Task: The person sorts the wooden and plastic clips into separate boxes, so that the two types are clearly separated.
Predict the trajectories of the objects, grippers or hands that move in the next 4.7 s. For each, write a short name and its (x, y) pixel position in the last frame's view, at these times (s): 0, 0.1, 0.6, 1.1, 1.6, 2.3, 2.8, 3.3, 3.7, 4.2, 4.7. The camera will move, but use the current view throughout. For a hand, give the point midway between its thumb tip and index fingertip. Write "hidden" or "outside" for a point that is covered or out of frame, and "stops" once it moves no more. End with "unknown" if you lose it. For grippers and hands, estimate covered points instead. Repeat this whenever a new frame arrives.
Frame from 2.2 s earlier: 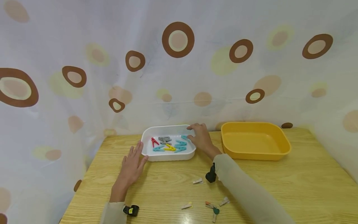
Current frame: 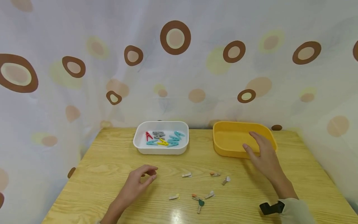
wooden clip with yellow heart: (174, 197) (174, 197) (174, 197) (174, 197) (174, 197) (175, 193) (177, 185) (184, 178) (188, 171) (194, 166) (201, 161)
left hand: (162, 170) (166, 173) (175, 189) (177, 194) (177, 194) (177, 189) (179, 182) (185, 174) (190, 169) (195, 164) (202, 159)
right hand: (247, 137) (249, 138) (260, 140) (267, 141) (269, 142) stops

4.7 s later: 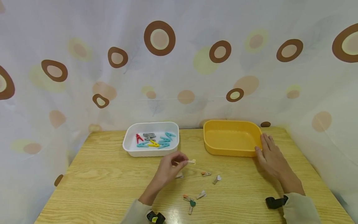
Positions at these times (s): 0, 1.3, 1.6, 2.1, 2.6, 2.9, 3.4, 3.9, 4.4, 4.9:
wooden clip with yellow heart: (191, 162) (207, 145) (210, 144) (213, 142) (213, 141) (214, 140) (215, 140) (216, 139) (217, 136) (217, 134)
left hand: (192, 159) (209, 143) (211, 143) (213, 141) (213, 140) (213, 139) (214, 139) (216, 137) (216, 136) (217, 134)

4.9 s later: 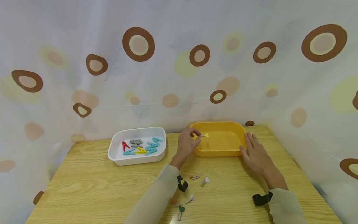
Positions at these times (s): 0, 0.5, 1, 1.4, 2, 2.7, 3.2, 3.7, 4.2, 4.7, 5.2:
left hand: (203, 136) (206, 135) (207, 135) (203, 134) (195, 143) (173, 158) (170, 168) (169, 179) (168, 180) (168, 178) (167, 174)

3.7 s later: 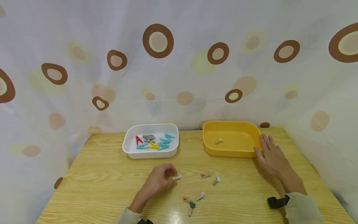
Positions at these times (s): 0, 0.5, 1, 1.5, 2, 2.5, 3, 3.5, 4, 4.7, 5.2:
wooden clip with white heart: (178, 177) (178, 177) (178, 177) (178, 173) (180, 168) (184, 164) (194, 155) (207, 145) (218, 140) (229, 138) (232, 138)
left hand: (181, 175) (180, 176) (180, 174) (179, 170) (182, 166) (186, 161) (196, 152) (207, 143) (218, 137) (230, 136) (233, 136)

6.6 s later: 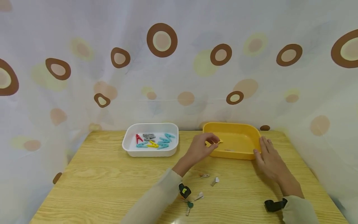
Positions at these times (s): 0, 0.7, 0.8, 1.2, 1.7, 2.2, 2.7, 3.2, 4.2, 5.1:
wooden clip with orange heart: (204, 175) (204, 175) (204, 175) (204, 175) (205, 176) (205, 178) (205, 175) (206, 173) (216, 154) (230, 137)
left hand: (221, 142) (210, 157) (208, 159) (208, 169) (206, 174) (205, 174) (205, 172) (208, 170) (217, 152) (232, 137)

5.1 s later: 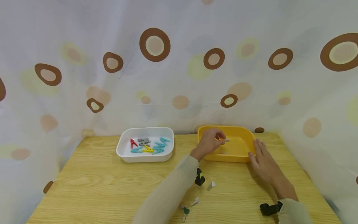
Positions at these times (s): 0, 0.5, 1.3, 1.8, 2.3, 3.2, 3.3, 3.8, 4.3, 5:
left hand: (227, 140) (228, 138) (229, 139) (223, 140) (213, 152) (189, 175) (187, 179) (186, 195) (185, 202) (183, 193)

